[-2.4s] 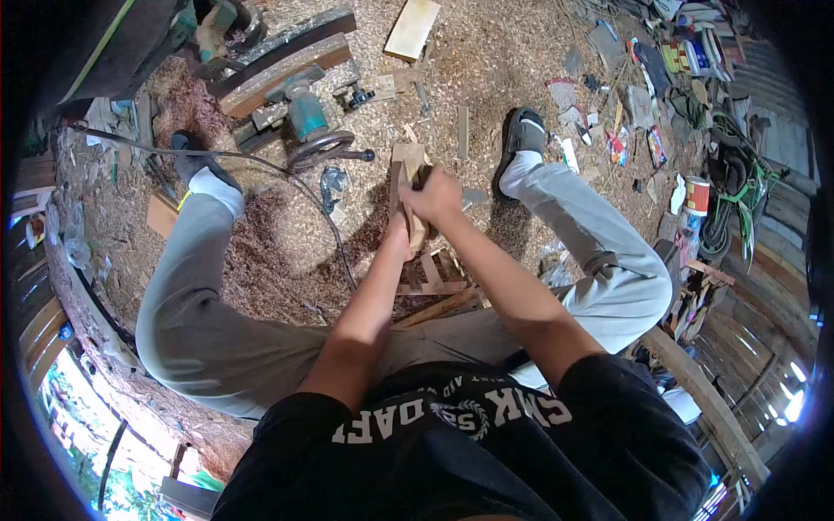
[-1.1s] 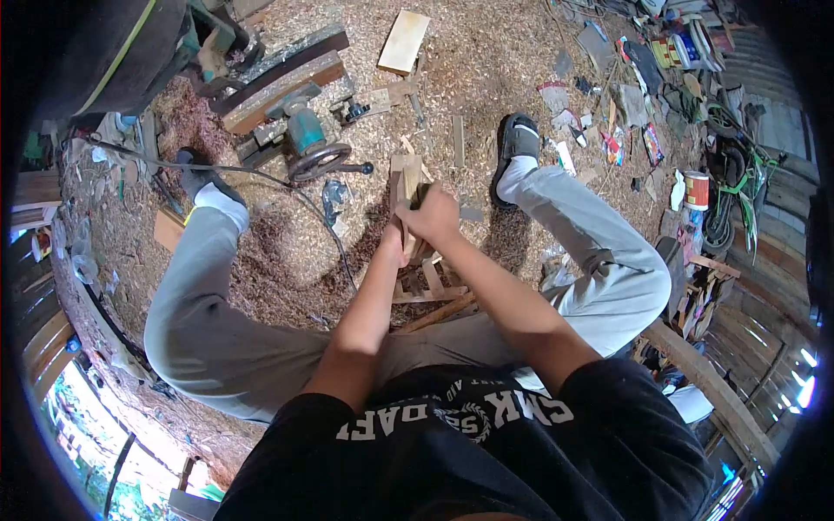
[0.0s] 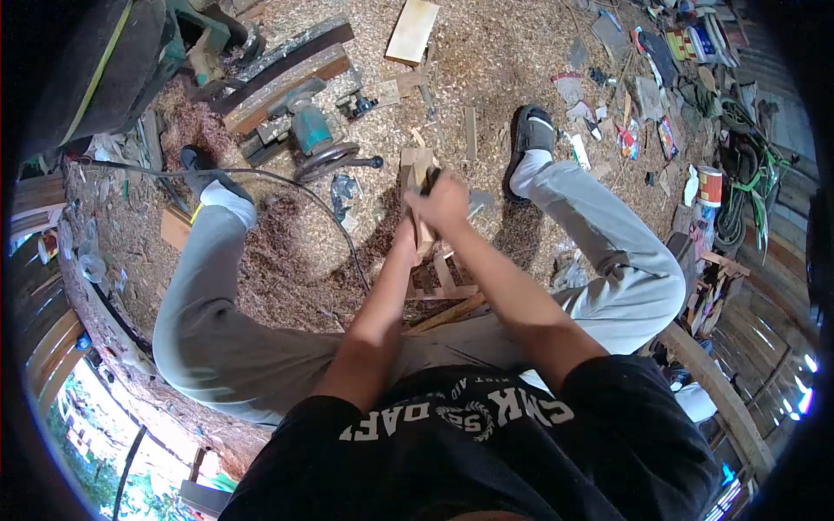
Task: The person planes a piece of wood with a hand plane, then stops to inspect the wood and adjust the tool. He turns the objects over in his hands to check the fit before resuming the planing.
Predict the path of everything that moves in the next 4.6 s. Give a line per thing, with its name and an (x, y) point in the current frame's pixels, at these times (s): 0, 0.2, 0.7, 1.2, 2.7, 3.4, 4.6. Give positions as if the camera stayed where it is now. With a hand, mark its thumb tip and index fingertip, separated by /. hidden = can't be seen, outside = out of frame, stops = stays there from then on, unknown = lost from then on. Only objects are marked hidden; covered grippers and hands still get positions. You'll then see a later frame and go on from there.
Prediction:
wooden hand plane with metal bar: (431, 186) (425, 171) (425, 166) (434, 210) (429, 194) (420, 159) (423, 156)
right hand: (411, 192)/(441, 183) (407, 177)/(435, 165) (411, 172)/(436, 163) (412, 218)/(445, 204) (409, 198)/(442, 182) (404, 167)/(431, 155) (407, 163)/(436, 152)

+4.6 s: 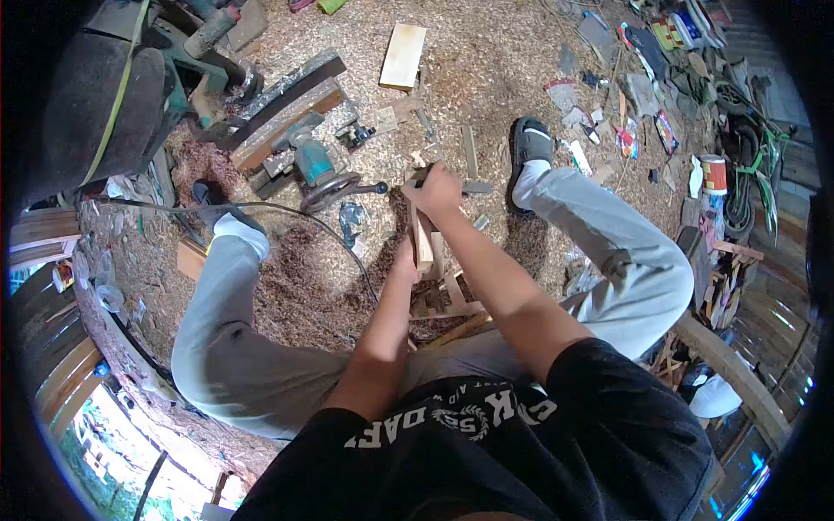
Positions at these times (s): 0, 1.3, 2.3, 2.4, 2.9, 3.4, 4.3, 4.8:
pale wooden block: (420, 232) (217, 127) (122, 133) (156, 81) (227, 74) (274, 91) (302, 113) (300, 95)
wooden hand plane with metal bar: (424, 178) (339, 135) outside outside (373, 16) (343, 81) (401, 47) (422, 37)
left hand: (414, 224)/(428, 230) (114, 136)/(280, 27) (72, 182)/(174, 100) (100, 146)/(188, 69) (158, 89)/(262, 37) (211, 76)/(311, 49) (248, 95)/(355, 77) (290, 92)/(334, 96)

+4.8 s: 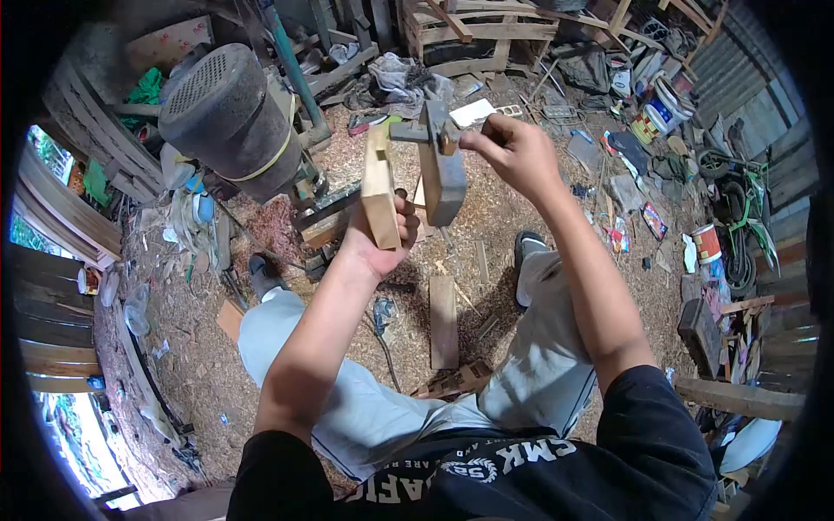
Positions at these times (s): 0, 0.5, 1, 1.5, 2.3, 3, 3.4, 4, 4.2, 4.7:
pale wooden block: (379, 186) (366, 192) (395, 198) (482, 243) (396, 181) (400, 187) (399, 191) stops
wooden hand plane with metal bar: (440, 160) (473, 147) (458, 147) (438, 158) (449, 160) (439, 164) (440, 173) (441, 183) (441, 187) (439, 193)
left hand: (374, 184)/(397, 190) (379, 190)/(390, 197) (397, 193)/(418, 205) (462, 220)/(477, 239) (373, 176)/(404, 191) (375, 179)/(407, 188) (376, 178)/(404, 182) (389, 179)/(413, 177) stops
right hand: (465, 139)/(492, 146) (498, 113)/(514, 134) (482, 122)/(503, 140) (469, 119)/(486, 135) (470, 124)/(482, 149) (455, 133)/(471, 163) (453, 137)/(478, 168) (455, 145)/(478, 174) stops

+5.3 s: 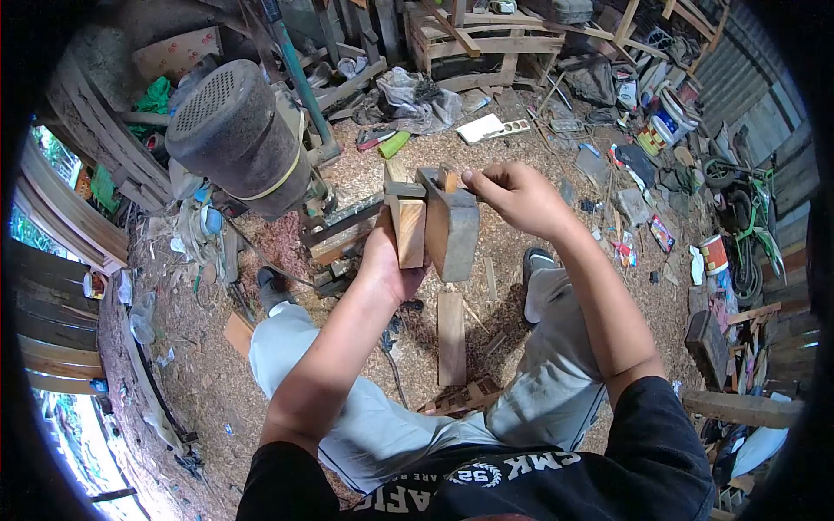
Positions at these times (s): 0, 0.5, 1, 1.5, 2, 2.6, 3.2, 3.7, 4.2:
left hand: (399, 201)/(431, 198) (399, 209)/(425, 208) (406, 211)/(428, 213) (412, 213)/(434, 215) (406, 213)/(431, 215) (407, 217)/(433, 214) (410, 212)/(433, 215) (381, 199)/(426, 203) (381, 195)/(424, 200)

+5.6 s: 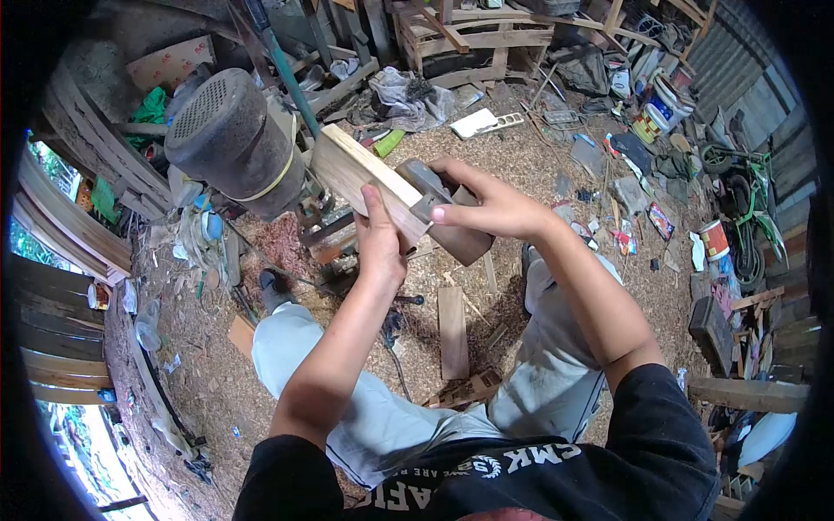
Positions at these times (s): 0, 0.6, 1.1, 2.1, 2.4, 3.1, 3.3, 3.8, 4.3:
pale wooden block: (369, 184) (359, 201) (359, 199) (410, 244) (433, 271) (461, 333) (459, 331) (460, 330) hidden
wooden hand plane with metal bar: (450, 215) (422, 226) (420, 224) (455, 275) (474, 300) (477, 335) stops
left hand: (359, 187)/(374, 184) (325, 202)/(376, 199) (339, 201)/(387, 191) (409, 241)/(435, 243) (426, 275)/(465, 268) (460, 321)/(490, 312) (455, 330)/(483, 321) (454, 335)/(480, 330) unknown
right hand: (433, 214)/(430, 171) (406, 281)/(425, 202) (406, 277)/(427, 200) (434, 312)/(462, 253) (455, 326)/(479, 283) (463, 351)/(484, 329) (460, 354)/(482, 330) stops

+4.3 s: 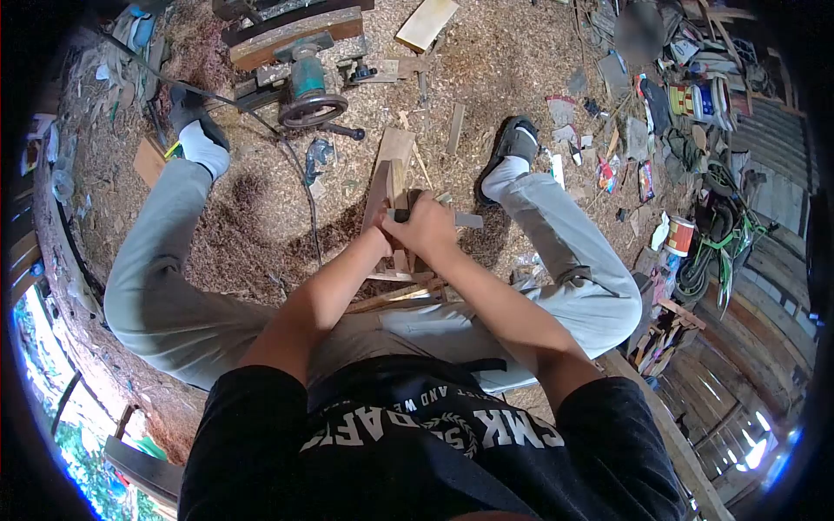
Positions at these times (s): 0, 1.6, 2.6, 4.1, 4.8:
pale wooden block: hidden (400, 190) (404, 188) (405, 225) (403, 218)
wooden hand plane with metal bar: (414, 208) (422, 210) (429, 231) stops
right hand: (387, 222)/(423, 207) (394, 217)/(430, 206) (401, 208)/(435, 204) stops

